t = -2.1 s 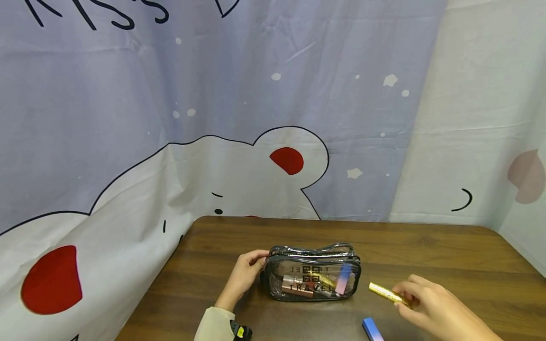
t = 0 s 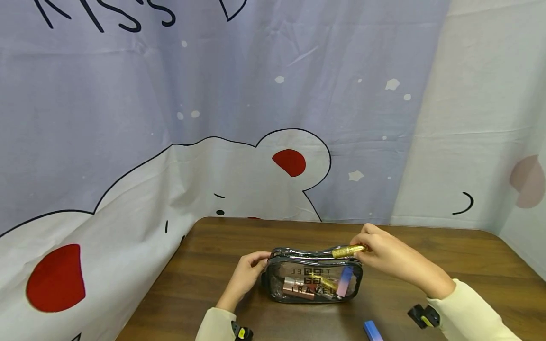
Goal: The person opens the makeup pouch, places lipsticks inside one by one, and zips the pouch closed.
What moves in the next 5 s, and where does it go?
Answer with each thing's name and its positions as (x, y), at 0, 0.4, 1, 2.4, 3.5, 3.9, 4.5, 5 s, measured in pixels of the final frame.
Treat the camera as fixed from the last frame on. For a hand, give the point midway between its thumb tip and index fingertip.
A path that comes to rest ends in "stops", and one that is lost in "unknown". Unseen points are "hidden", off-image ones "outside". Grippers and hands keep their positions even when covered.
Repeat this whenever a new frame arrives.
gold lipstick tube: (349, 251) (345, 251) (342, 252) (335, 253) (340, 280) stops
right hand: (351, 249) (346, 248) (343, 249) (331, 252) (328, 249) (331, 251) (334, 255) (342, 263)

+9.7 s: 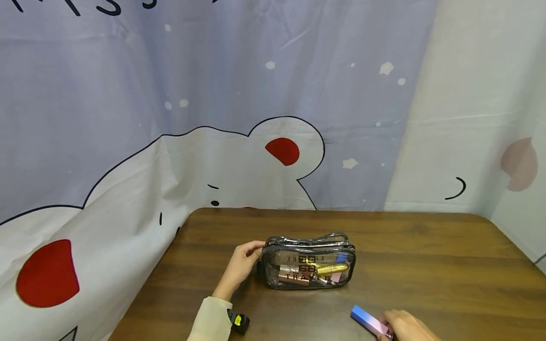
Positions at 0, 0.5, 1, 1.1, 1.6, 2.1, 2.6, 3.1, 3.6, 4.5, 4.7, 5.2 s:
blue and pink gradient lipstick: hidden (372, 320) (377, 316) (377, 314) (377, 305) (373, 294) (359, 274) (348, 257) (336, 247) (314, 239) (311, 238) (304, 239)

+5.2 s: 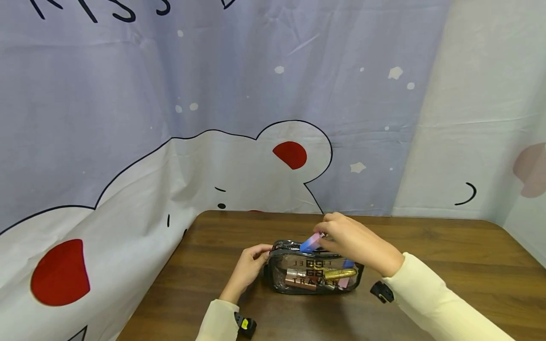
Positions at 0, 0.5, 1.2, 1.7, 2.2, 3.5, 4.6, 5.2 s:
blue and pink gradient lipstick: (313, 242) (304, 247) (295, 270) stops
right hand: (315, 238) (305, 243) (303, 242) (308, 243) (312, 241) (357, 239) (360, 258) (360, 258)

